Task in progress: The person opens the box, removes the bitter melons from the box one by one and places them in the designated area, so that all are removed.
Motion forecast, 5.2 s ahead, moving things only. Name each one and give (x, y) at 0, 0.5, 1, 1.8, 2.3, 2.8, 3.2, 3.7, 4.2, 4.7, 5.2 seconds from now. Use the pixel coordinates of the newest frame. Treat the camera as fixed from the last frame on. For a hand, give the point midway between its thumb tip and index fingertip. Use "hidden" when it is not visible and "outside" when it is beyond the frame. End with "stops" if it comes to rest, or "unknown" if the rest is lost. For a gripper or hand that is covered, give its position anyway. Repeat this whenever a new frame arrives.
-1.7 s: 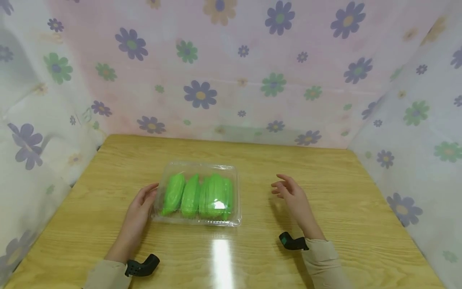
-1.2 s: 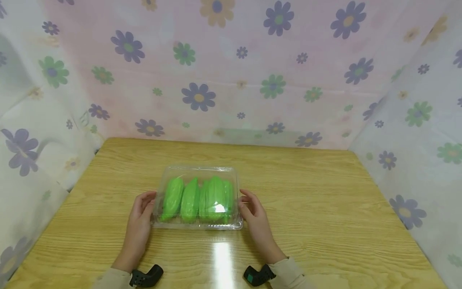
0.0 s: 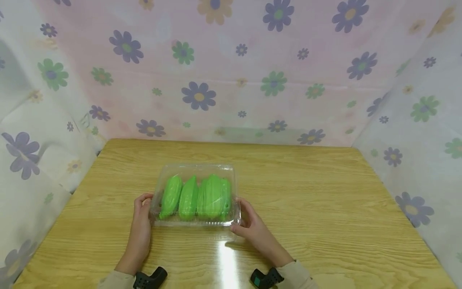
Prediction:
left hand: (153, 196) (154, 193) (154, 194) (168, 198) (168, 198) stops
right hand: (236, 212) (236, 215) (235, 221) (244, 211) (244, 211) (240, 202) (241, 201) (239, 206) (239, 208) (241, 206) (247, 198)

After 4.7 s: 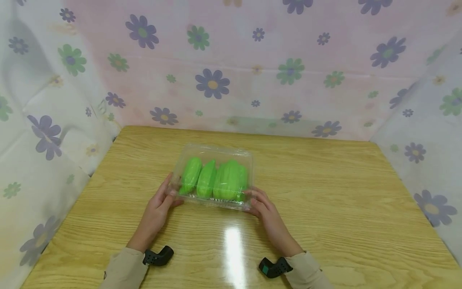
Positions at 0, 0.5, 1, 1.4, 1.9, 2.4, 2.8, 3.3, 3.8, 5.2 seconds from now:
clear plastic clamshell box: (213, 178) (213, 178) (211, 187) (210, 194) (210, 195) (210, 196) (210, 197) (210, 193) (212, 190) (213, 187)
green bitter melon: (231, 180) (231, 180) (229, 189) (228, 194) (231, 202) stops
green bitter melon: (243, 184) (244, 184) (241, 192) (240, 197) (244, 204) stops
right hand: (252, 197) (259, 189) (260, 193) (259, 200) (262, 199) (263, 185) (264, 173) (262, 166) (261, 166) (263, 162)

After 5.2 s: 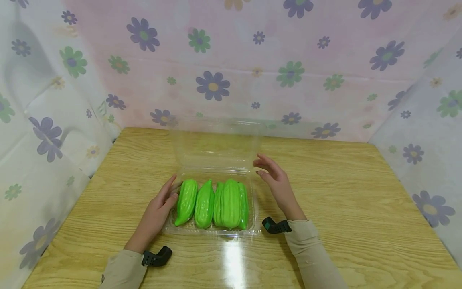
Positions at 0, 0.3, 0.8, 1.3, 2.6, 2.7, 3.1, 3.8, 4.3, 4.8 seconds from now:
right hand: (264, 163) (262, 164) (262, 164) (259, 166) (261, 171) (264, 169) (271, 163) (251, 178) (235, 190) (234, 194)

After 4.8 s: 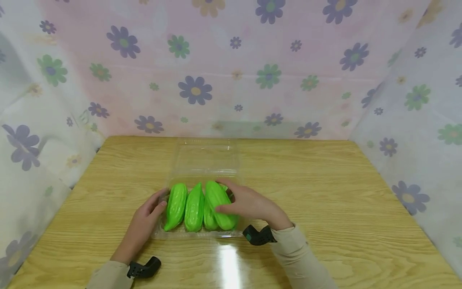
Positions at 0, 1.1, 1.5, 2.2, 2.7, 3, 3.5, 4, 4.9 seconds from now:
green bitter melon: (220, 205) (235, 186) (244, 181) (256, 175) (264, 178) (266, 175) (271, 171) (274, 171) (277, 171)
right hand: (218, 193) (237, 177) (245, 172) (260, 165) (266, 167) (270, 164) (276, 161) (279, 164) (284, 166)

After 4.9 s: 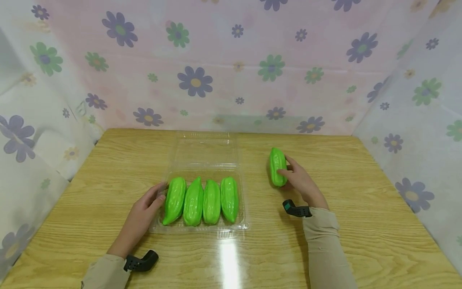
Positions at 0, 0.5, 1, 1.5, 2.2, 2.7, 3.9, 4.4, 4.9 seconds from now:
green bitter melon: (278, 167) (281, 165) (285, 166) (291, 167) stops
right hand: (285, 162) (289, 160) (293, 160) (300, 160) (305, 161) (307, 161) (312, 152) (284, 152) (266, 156)

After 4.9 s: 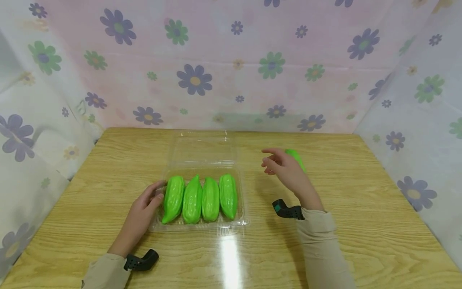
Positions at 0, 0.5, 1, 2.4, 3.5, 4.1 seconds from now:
green bitter melon: (228, 196) (228, 196) (228, 196) (224, 194) (223, 188) (224, 189)
right hand: (267, 155) (251, 161) (239, 167) (216, 180) (217, 184) (223, 189)

